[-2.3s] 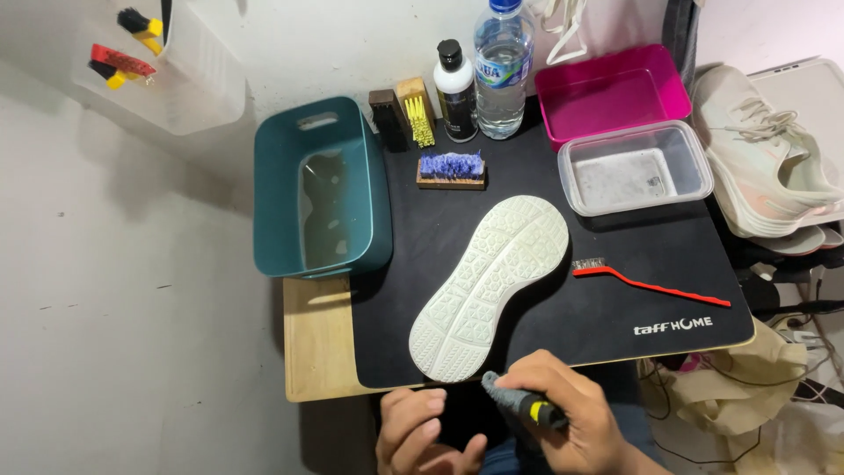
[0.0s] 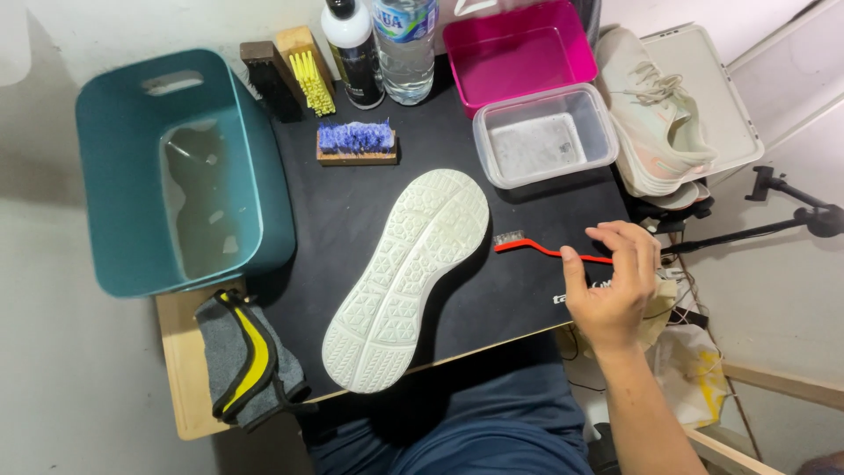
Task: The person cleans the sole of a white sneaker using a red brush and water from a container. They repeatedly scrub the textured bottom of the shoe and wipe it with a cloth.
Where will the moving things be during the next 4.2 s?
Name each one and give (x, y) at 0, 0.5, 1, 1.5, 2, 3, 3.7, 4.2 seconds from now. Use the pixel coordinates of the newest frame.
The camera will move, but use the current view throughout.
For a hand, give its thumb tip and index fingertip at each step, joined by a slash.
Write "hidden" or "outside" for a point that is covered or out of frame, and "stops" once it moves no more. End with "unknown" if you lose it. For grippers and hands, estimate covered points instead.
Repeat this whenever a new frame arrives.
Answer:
white sneaker: (406, 278) (406, 278) (406, 278) (402, 286) (403, 280) (403, 321) (396, 335) (400, 332)
red long-handled brush: (567, 255) (556, 247) (552, 245) (587, 144) (560, 148) (479, 234) (465, 222) (467, 218)
right hand: (565, 243)/(588, 236) (557, 246)/(560, 246) (564, 247)/(561, 240) (621, 160)/(592, 144) (589, 151)/(557, 141) (466, 201)/(498, 237) (442, 195)/(477, 232) (450, 190)/(483, 229)

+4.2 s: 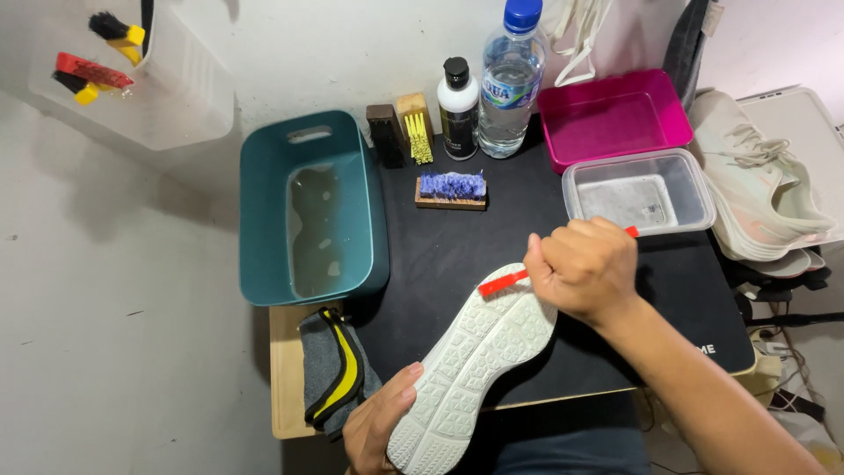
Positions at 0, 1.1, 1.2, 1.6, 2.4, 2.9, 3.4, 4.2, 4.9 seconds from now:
white sneaker: (470, 365) (464, 356) (468, 357) (468, 347) stops
red long-handled brush: (547, 267) (551, 299) (576, 275) (543, 314) (575, 288) (570, 306) (553, 290) (528, 299) (560, 282)
left hand: (416, 443)/(411, 388) (430, 417)/(413, 373) (432, 428)/(411, 373) (454, 394)/(417, 354) (450, 395)/(414, 355) (451, 411)/(417, 356) (443, 409)/(417, 356) (450, 411)/(416, 351) (439, 404)/(408, 348)
right hand: (533, 240)/(562, 279) (549, 260)/(571, 301) (560, 250)/(580, 293) (536, 271)/(562, 311) (554, 256)/(578, 301) (543, 267)/(565, 314) (530, 256)/(552, 304) (516, 262)/(543, 302) (537, 250)/(570, 290)

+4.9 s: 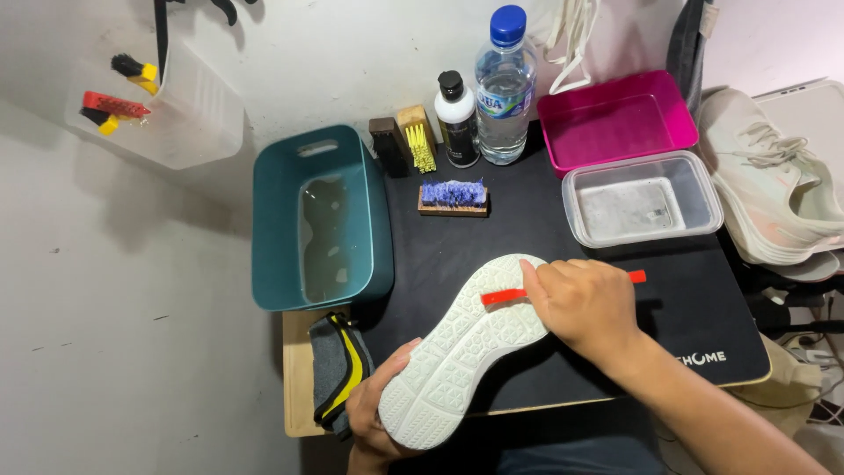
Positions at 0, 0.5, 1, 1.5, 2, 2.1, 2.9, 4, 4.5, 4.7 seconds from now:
white sneaker: (464, 348) (447, 361) (442, 358) (442, 367) (448, 359) (449, 366) (448, 359) (435, 359) (437, 347) (440, 344)
red long-handled brush: (554, 289) (552, 277) (512, 268) (499, 266) (519, 247) (513, 256) (516, 264) (494, 300) (515, 261) (484, 309)
left hand: (429, 410)/(401, 355) (413, 433)/(378, 361) (407, 430)/(374, 361) (405, 422)/(379, 362) (405, 420)/(382, 362) (405, 420)/(382, 362) (405, 419)/(382, 362) (407, 424)/(382, 358) (414, 432)/(380, 359) (420, 415)/(382, 357)
right hand: (530, 257)/(564, 297) (517, 254)/(547, 290) (482, 248)/(514, 277) (468, 254)/(497, 277) (480, 245)/(508, 266) (475, 248)/(503, 271) (478, 258)/(508, 283) (460, 282)/(496, 304) (462, 268)/(496, 290) (444, 301)/(482, 320)

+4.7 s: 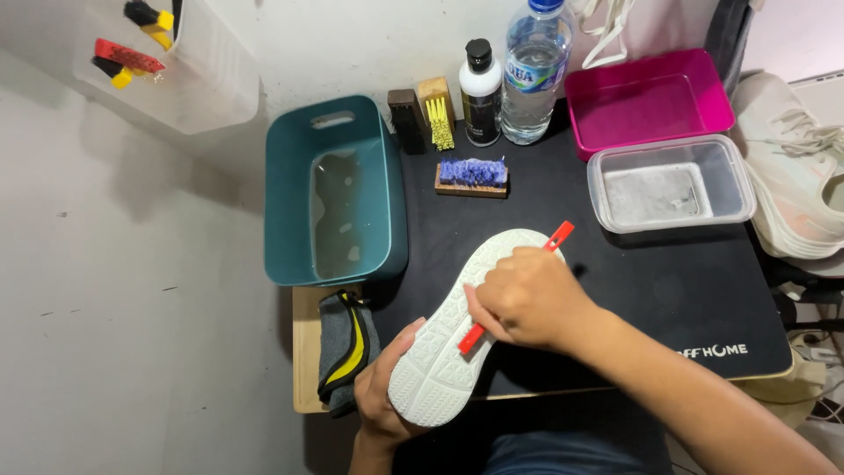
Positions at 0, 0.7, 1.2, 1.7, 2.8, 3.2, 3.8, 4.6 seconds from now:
red long-handled brush: (512, 293) (566, 280) (687, 283) (706, 201) (741, 205) (723, 243) (723, 237) (712, 264)
left hand: (444, 397)/(406, 337) (442, 390)/(405, 334) (439, 369)/(414, 333) (403, 360)/(403, 329) (419, 381)/(400, 328) (410, 374)/(399, 326) (430, 360)/(419, 319) (437, 408)/(376, 344)
right hand: (470, 282)/(508, 304) (517, 264)/(546, 302) (662, 265)/(670, 275) (725, 206)/(665, 203) (756, 212)/(727, 198) (727, 244)/(711, 228) (737, 244)/(730, 230) (709, 253)/(701, 261)

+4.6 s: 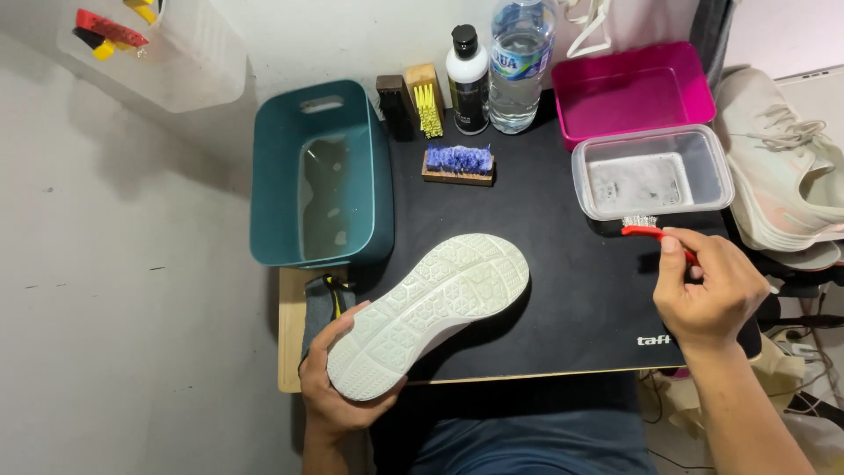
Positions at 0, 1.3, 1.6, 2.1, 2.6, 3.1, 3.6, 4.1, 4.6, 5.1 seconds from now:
white sneaker: (427, 311) (401, 316) (402, 312) (399, 318) (403, 317) (407, 312) (408, 314) (401, 316) (410, 314) (401, 315)
red long-handled brush: (679, 247) (525, 271) (518, 250) (486, 265) (481, 247) (496, 224) (497, 234) (488, 258) (508, 222) (479, 263)
left hand: (410, 383)/(350, 319) (390, 380)/(335, 331) (390, 378)/(335, 328) (392, 380)/(336, 330) stops
right hand: (676, 236)/(670, 244) (493, 255)/(521, 282) (480, 243)/(515, 268) (453, 257)/(491, 272) (445, 243)/(484, 259) (454, 226)/(488, 246) (459, 233)/(494, 249) (456, 259)/(494, 269) (466, 228)/(501, 245) (447, 256)/(482, 270)

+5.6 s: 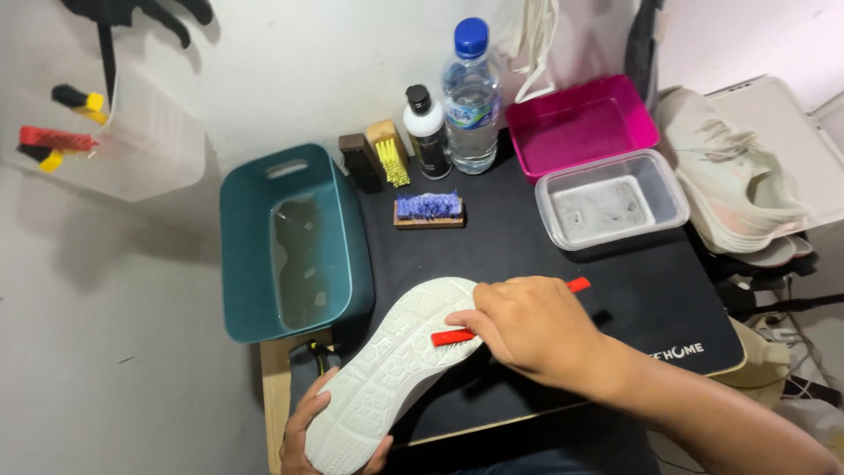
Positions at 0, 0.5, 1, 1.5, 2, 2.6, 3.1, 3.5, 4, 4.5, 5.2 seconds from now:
white sneaker: (389, 372) (401, 370) (398, 362) (397, 363) (398, 370) (399, 376) (398, 370) (394, 382) (395, 384) (403, 403) (399, 391)
red long-handled brush: (504, 318) (664, 202) (636, 203) (690, 200) (649, 242) (648, 246) (640, 245) (659, 256) (654, 256) (651, 260) (644, 257)
left hand: (397, 440)/(329, 395) (401, 440)/(331, 397) (391, 448)/(330, 391) (394, 447)/(331, 392) (399, 447)/(331, 395) (396, 443)/(326, 399) (398, 442)/(326, 398) (401, 459)/(310, 407) (396, 451)/(315, 409) outside/(327, 424) (409, 474)/(320, 427)
right hand: (458, 316)/(502, 311) (653, 197)/(633, 197) (637, 211)/(616, 211) (697, 223)/(665, 196) (662, 250)/(651, 228) (656, 248)/(643, 235) (651, 246)/(638, 236) (653, 255)/(664, 241) (653, 255)/(660, 252) (649, 255)/(654, 256) (640, 253)/(647, 249)

